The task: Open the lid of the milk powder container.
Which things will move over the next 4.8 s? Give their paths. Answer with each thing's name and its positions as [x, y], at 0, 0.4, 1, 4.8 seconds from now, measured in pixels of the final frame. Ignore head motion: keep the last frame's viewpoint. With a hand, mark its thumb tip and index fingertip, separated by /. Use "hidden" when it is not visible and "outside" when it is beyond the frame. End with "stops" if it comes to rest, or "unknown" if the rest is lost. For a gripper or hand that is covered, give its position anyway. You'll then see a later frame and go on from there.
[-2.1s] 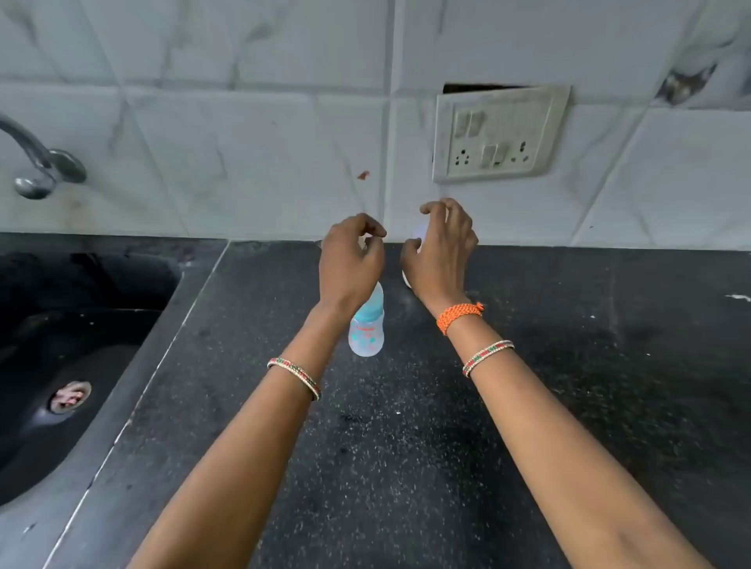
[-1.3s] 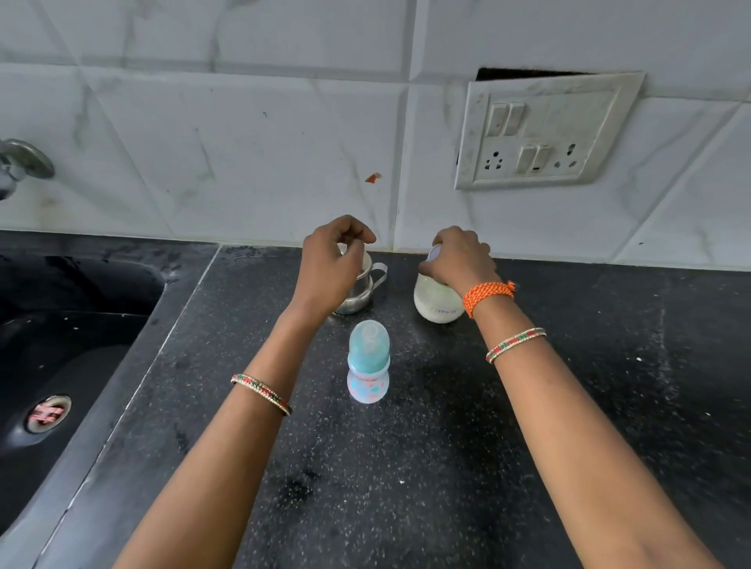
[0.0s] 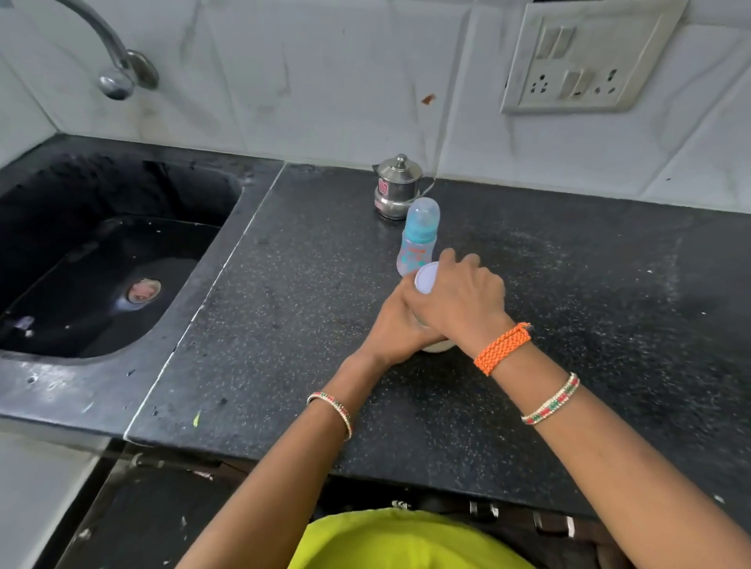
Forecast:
clear milk powder jar: [437, 331] [455, 313] [463, 305] [493, 255]
lavender jar lid: [431, 278] [446, 266] [454, 263] [500, 255]
left hand: [461, 325]/[437, 273] [465, 315]/[450, 272] [472, 312]/[456, 261] [484, 293]/[453, 255]
right hand: [407, 273]/[449, 260] [426, 264]/[452, 250] [433, 268]/[463, 239] [495, 254]/[489, 230]

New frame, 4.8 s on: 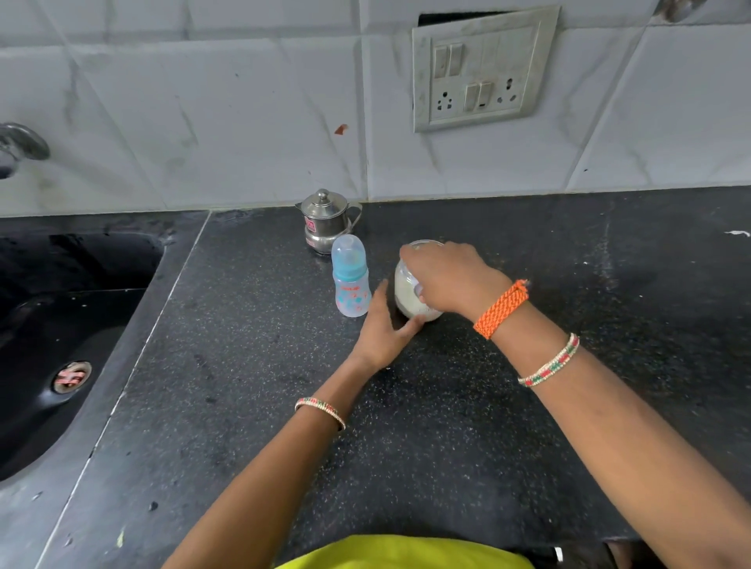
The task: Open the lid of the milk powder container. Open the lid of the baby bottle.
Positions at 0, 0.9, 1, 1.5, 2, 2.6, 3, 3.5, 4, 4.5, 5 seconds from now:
lavender jar lid: [422, 287] [411, 365] [427, 369] stops
printed baby bottle: [352, 294] [352, 294] [352, 294] [333, 300] [316, 347] stops
clear dome bottle cap: [349, 252] [349, 252] [349, 252] [322, 255] [296, 301] [296, 293] [339, 276] [339, 299] hidden hidden hidden
teal ring with nipple: [350, 270] [350, 270] [350, 270] [326, 281] [301, 325] [302, 321] [300, 314] [300, 315] [298, 315] [295, 317] [294, 320]
left hand: [425, 320]/[389, 283] [361, 334]/[369, 324] [338, 323]/[347, 314] [351, 294]/[323, 261] [331, 326]/[316, 301] [329, 328]/[311, 306] [333, 329]/[309, 307] [334, 332]/[310, 307] [335, 327]/[316, 310] [327, 346]/[319, 316] [325, 348]/[319, 320]
right hand: [422, 283]/[412, 259] [400, 359]/[410, 354] [394, 322]/[402, 326] [307, 267]/[324, 245] [295, 325]/[281, 303] [305, 308]/[275, 289] [335, 282]/[345, 255] [321, 285]/[327, 277] [281, 329]/[312, 297] [290, 336]/[306, 311] [284, 337]/[310, 301]

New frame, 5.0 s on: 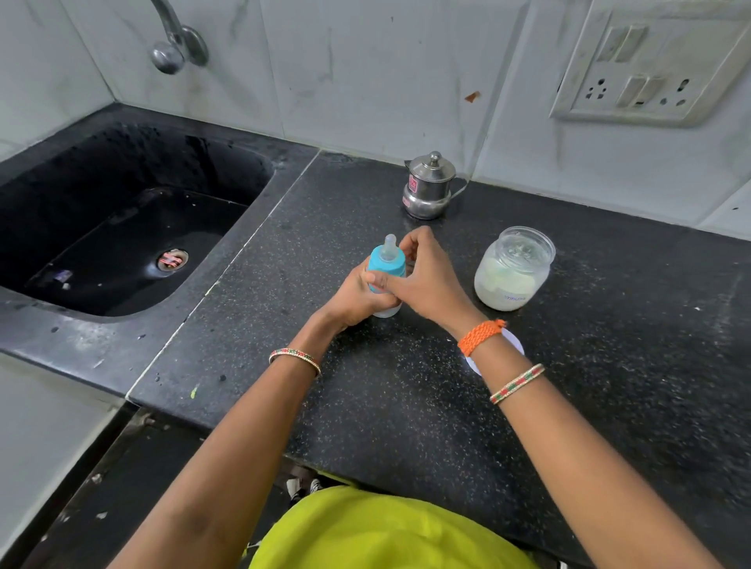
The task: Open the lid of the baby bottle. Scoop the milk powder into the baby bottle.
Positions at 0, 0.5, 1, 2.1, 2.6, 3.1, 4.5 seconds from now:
printed baby bottle: [385, 296] [385, 295] [384, 295] [348, 272] [350, 278] stops
teal ring with nipple: [387, 260] [386, 260] [387, 260] [395, 239] [389, 268] stops
left hand: [397, 301]/[400, 273] [401, 301]/[400, 268] [402, 300]/[398, 272] [359, 288]/[346, 255] [359, 298]/[351, 260] [338, 267]/[332, 233] [510, 304]/[496, 244]
right hand: [369, 275]/[401, 251] [390, 268]/[390, 234] [385, 280]/[399, 224] [383, 244]/[393, 224] [386, 274]/[395, 239] [463, 213]/[460, 205] [537, 242]/[544, 240]

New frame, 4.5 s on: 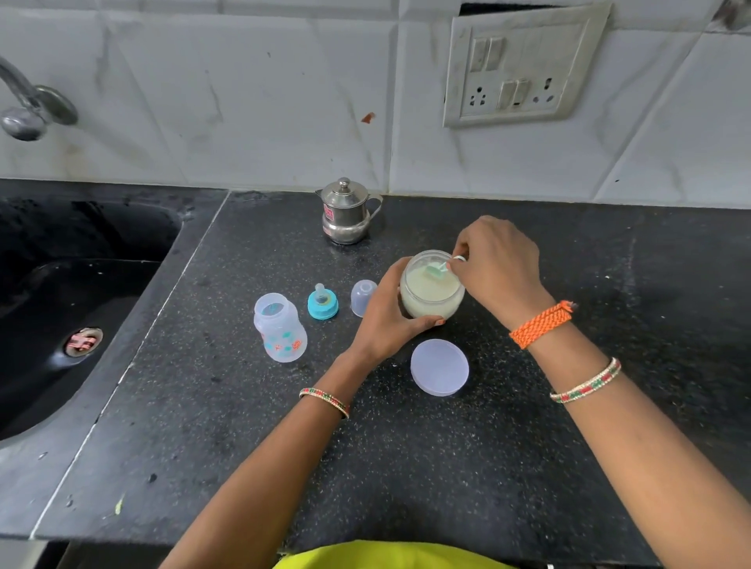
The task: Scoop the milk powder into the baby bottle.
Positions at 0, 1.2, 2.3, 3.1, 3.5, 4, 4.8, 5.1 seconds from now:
mint green measuring scoop: [440, 267] [435, 262] [451, 253] [287, 290] [283, 301] [282, 300] [286, 290] [333, 263]
left hand: [443, 318]/[418, 262] [441, 308]/[414, 256] [438, 306]/[406, 250] [261, 358]/[251, 344] [301, 330]/[277, 302] [300, 331]/[273, 301] [300, 333]/[274, 303] [298, 334]/[249, 297]
right hand: [453, 255]/[459, 251] [456, 250]/[461, 262] [483, 253]/[477, 258] [313, 279]/[309, 290] [296, 292]/[293, 293] [307, 306]/[297, 303] [314, 289]/[304, 283] [371, 273]/[361, 259]

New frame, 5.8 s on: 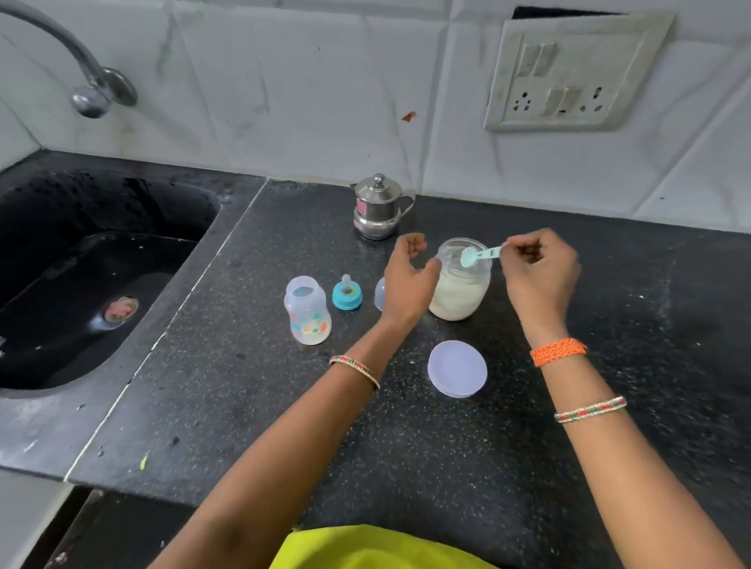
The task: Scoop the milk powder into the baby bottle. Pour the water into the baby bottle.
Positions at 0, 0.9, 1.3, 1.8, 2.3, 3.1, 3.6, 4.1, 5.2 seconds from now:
mint green measuring scoop: [479, 255] [462, 276] [462, 276] [462, 276] hidden hidden hidden hidden hidden
small lidded steel pot: [378, 208] [378, 208] [380, 201] [367, 166] [368, 234] [342, 276] [341, 271] [337, 268] [343, 256]
left hand: [434, 261]/[427, 239] [369, 156]/[382, 147] [326, 166]/[331, 166] [365, 205]/[345, 167] [347, 258]/[328, 202] [320, 326]/[308, 286] [320, 324]/[309, 285] [321, 324]/[310, 284] [321, 330]/[309, 284]
right hand: [510, 248]/[508, 244] [428, 182]/[427, 177] [400, 205]/[405, 200] [401, 155]/[408, 161] [417, 197]/[415, 198] [362, 229]/[370, 234] [358, 219]/[361, 221] [352, 216]/[354, 217] [347, 205]/[352, 208]

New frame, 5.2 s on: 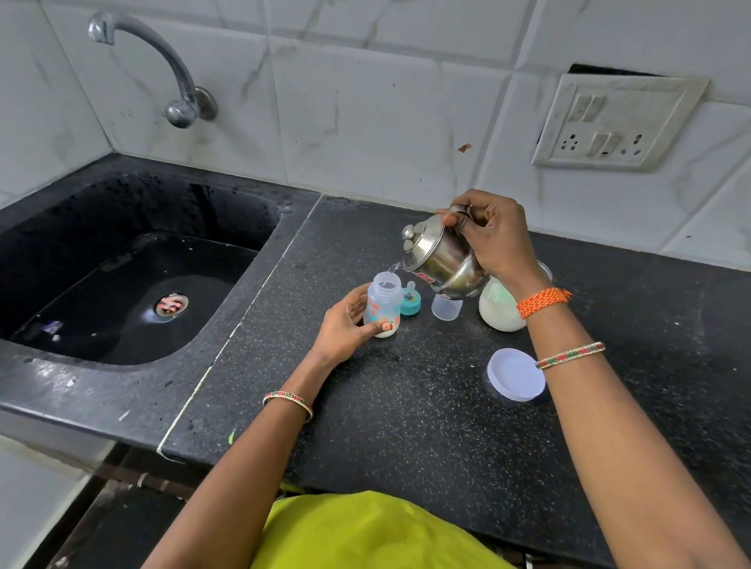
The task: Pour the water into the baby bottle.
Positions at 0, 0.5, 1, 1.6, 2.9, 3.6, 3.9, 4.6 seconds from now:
small lidded steel pot: [444, 257] [445, 253] [449, 260] [450, 267] [450, 270] [447, 271] [443, 275] [445, 267]
left hand: [389, 331]/[375, 289] [381, 335]/[358, 279] [369, 325]/[365, 291] [372, 326]/[369, 295] [372, 325]/[370, 294] [401, 332]/[367, 290] [383, 320]/[368, 286] [381, 327]/[363, 279]
right hand: [440, 214]/[446, 218] [444, 209]/[447, 212] [449, 215]/[455, 219] [456, 223]/[457, 222] [460, 224]/[465, 225] [455, 225]/[460, 228] [453, 231]/[457, 233] [452, 222]/[457, 223]

